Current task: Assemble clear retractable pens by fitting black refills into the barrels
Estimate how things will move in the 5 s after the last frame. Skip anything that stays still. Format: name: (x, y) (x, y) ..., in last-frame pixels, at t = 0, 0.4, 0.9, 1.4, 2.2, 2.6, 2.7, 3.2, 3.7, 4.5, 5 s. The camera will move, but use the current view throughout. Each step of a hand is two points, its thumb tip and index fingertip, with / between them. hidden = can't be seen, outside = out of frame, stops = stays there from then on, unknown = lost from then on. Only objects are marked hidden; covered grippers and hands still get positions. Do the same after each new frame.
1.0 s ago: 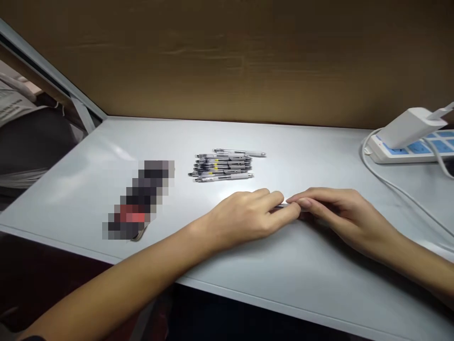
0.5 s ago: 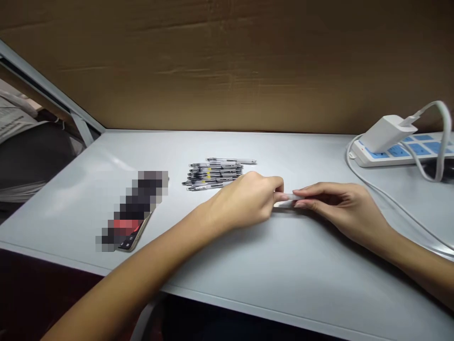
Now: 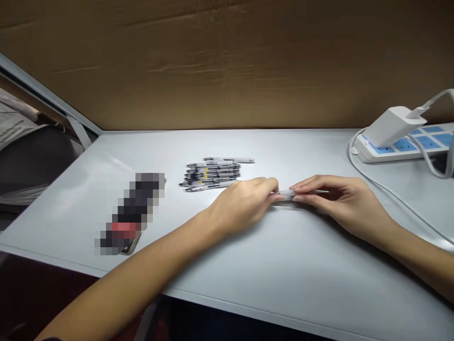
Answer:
clear pen barrel with clip: (273, 196) (275, 191) (279, 202) hidden hidden hidden hidden hidden hidden hidden (256, 205)
white pen grip section: (287, 195) (289, 191) (301, 203) (317, 198) hidden hidden hidden hidden hidden (306, 213) (305, 214)
black pen refill: hidden hidden hidden (281, 191) (282, 187) (277, 184) (276, 184) (265, 180) (265, 175) (277, 179) (277, 179)
clear retractable pen with white grip: (212, 187) (212, 187) (212, 187) (212, 187) (212, 187) (212, 187) (212, 187) (202, 191) (191, 195) (196, 196) (196, 196)
left hand: (281, 196)/(273, 201) (280, 197)/(276, 197) (282, 204)/(276, 209) (267, 192)/(259, 195) (266, 190)/(260, 193) (261, 187)/(259, 188) (259, 186)/(257, 188) (249, 181)/(251, 183) (250, 178)/(257, 173) (272, 211)/(276, 207) unknown
right hand: (298, 197)/(294, 196) (300, 196)/(293, 195) (293, 208)/(281, 198) (298, 199)/(286, 198) (299, 192)/(292, 191) (300, 189)/(289, 189) (300, 190)/(290, 189) (300, 189)/(303, 189) (298, 198)/(287, 196) (299, 222)/(288, 217) (383, 139)/(380, 111)

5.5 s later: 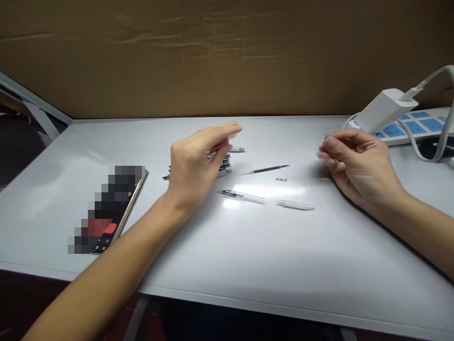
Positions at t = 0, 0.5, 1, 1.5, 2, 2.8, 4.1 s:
black pen refill: (267, 170) (266, 169) (270, 172) (265, 169) (267, 169) (269, 167) (292, 150)
small metal spring: (281, 179) (279, 182) (292, 166) (292, 165) (292, 166) (296, 162) hidden
left hand: (234, 144)/(239, 148) (248, 172)/(262, 169) (235, 182)/(256, 181) (228, 179)/(247, 179) (235, 179)/(250, 178) (236, 179)/(253, 175) (267, 209)/(254, 175)
right hand: (322, 139)/(327, 139) (289, 186)/(278, 185) (297, 166)/(291, 161) (298, 167)/(294, 162) (298, 167)/(296, 165) (305, 163)/(303, 162) (305, 157)/(310, 153)

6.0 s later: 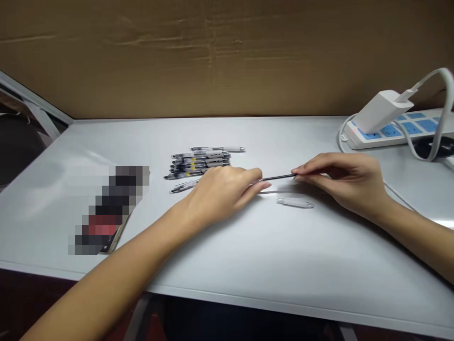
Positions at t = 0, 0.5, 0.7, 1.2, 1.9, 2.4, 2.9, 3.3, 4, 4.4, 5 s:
clear pen barrel with clip: (258, 181) (261, 185) (254, 178) (251, 173) hidden hidden hidden hidden hidden hidden hidden
white pen grip section: (296, 203) (296, 203) (296, 203) (296, 203) (296, 203) (296, 203) (297, 189) (298, 179) (301, 180) (300, 176) (296, 178)
black pen refill: (275, 177) (282, 172) (284, 171) (291, 166) (289, 169) (283, 165) (278, 161) (285, 172) hidden hidden hidden
clear retractable pen with white grip: (184, 187) (184, 187) (184, 187) (184, 187) (184, 187) (184, 187) (180, 193) (203, 185) stops
left hand: (264, 184)/(252, 189) (250, 194)/(300, 179) (245, 188)/(290, 172) (245, 186)/(282, 170) (243, 186)/(281, 170) (248, 184)/(284, 173) (243, 177)/(273, 161) (240, 184)/(277, 170) (244, 191)/(284, 183) (240, 187)/(278, 173) (243, 188)/(279, 176)
right hand: (300, 178)/(299, 177) (296, 185)/(297, 184) (296, 181)/(290, 177) (300, 169)/(296, 155) (292, 177)/(284, 174) (295, 176)/(289, 176) (287, 225)/(272, 219) (293, 187)/(281, 182) (294, 186)/(283, 184) (295, 183)/(283, 182) (295, 184)/(287, 184)

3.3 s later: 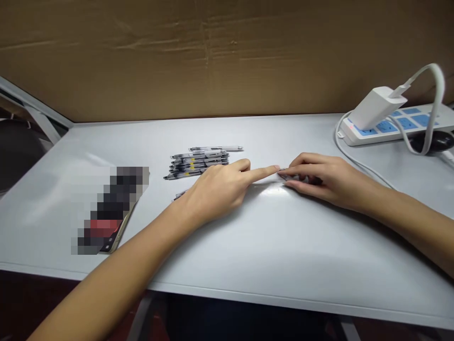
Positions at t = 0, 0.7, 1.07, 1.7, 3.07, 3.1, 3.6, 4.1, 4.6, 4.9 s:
white pen grip section: (295, 176) (297, 177) (296, 173) (293, 175) (294, 190) (295, 190) (299, 191) (301, 189) stops
left hand: (238, 183)/(274, 168) (243, 190)/(281, 181) (238, 185)/(276, 171) (241, 187)/(276, 174) (270, 197)/(266, 198) (271, 197)/(266, 198) (277, 197)/(275, 196) (272, 193)/(273, 193) (274, 192)/(274, 192) (273, 191)/(277, 189)
right hand: (290, 184)/(278, 179) (291, 183)/(281, 182) (291, 180)/(280, 180) (292, 181)/(284, 182) (287, 199)/(278, 193) (287, 199)/(278, 194) (284, 200)/(283, 190) (285, 198)/(281, 191) (285, 195)/(284, 190) (283, 196)/(281, 187)

